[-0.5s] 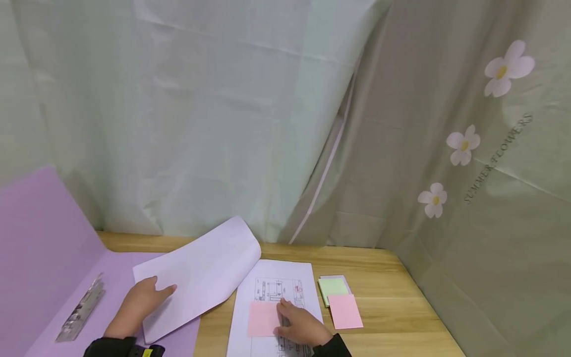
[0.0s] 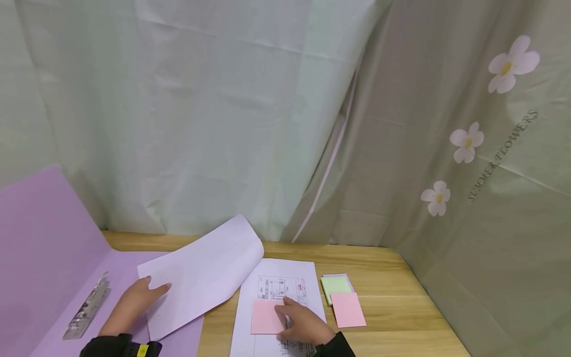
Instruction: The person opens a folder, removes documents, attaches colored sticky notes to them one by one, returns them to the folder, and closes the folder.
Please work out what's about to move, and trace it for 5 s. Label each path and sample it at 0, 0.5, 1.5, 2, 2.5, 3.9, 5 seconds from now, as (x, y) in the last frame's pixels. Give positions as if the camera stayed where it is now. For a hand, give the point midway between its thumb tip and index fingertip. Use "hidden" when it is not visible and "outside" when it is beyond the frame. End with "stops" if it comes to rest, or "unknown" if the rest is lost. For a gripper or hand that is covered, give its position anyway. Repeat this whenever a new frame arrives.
stapled stack of technical drawings: (269, 290) (269, 290) (270, 301) (273, 307) (282, 313) stops
right hand: (266, 326) (265, 326) (304, 286) (319, 282) (327, 285) (315, 329) (315, 330)

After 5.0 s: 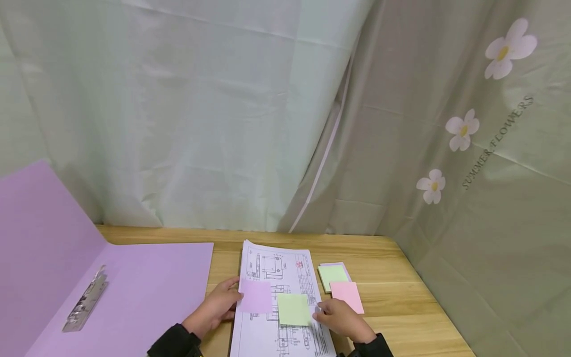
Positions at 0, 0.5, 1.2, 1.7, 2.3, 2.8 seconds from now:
stapled stack of technical drawings: (280, 302) (279, 304) (272, 297) (266, 295) (264, 296) (260, 295)
left hand: (230, 289) (230, 305) (220, 297) (215, 293) (211, 292) (203, 297)
right hand: (311, 318) (314, 317) (306, 300) (294, 301) (292, 303) (288, 303)

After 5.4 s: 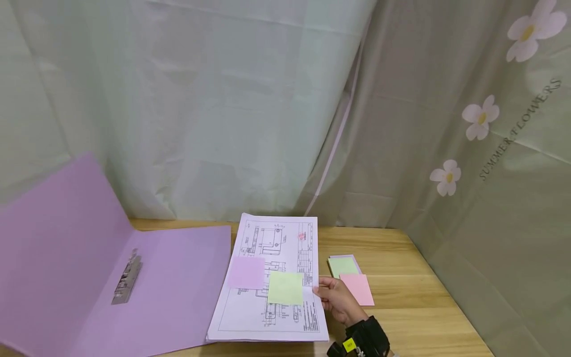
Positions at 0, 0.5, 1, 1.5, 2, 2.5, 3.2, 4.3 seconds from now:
purple clip folder: hidden hidden (160, 273) (190, 274) (180, 275) (175, 276) stops
stapled stack of technical drawings: (272, 279) (273, 278) (273, 278) (279, 276) (280, 277) (279, 277) (274, 281) (270, 298)
right hand: (300, 286) (300, 286) (300, 286) (305, 286) (306, 286) (306, 286) (301, 290) (298, 310)

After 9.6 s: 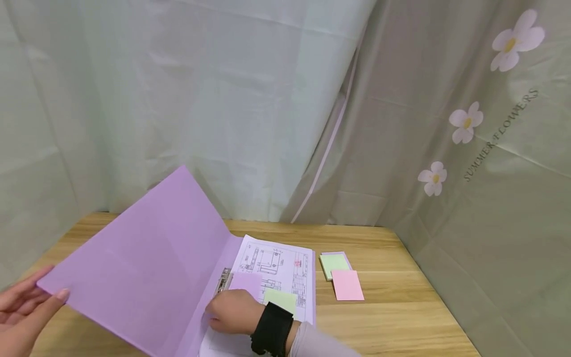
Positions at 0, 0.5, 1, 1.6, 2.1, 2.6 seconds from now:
purple clip folder: (175, 276) (177, 275) (185, 273) (209, 279) (247, 279) (265, 287)
left hand: (45, 277) (53, 276) (106, 287) (168, 315) (201, 312) (217, 315)
right hand: (203, 323) (230, 293) (287, 288) (303, 282) (314, 266) (317, 263)

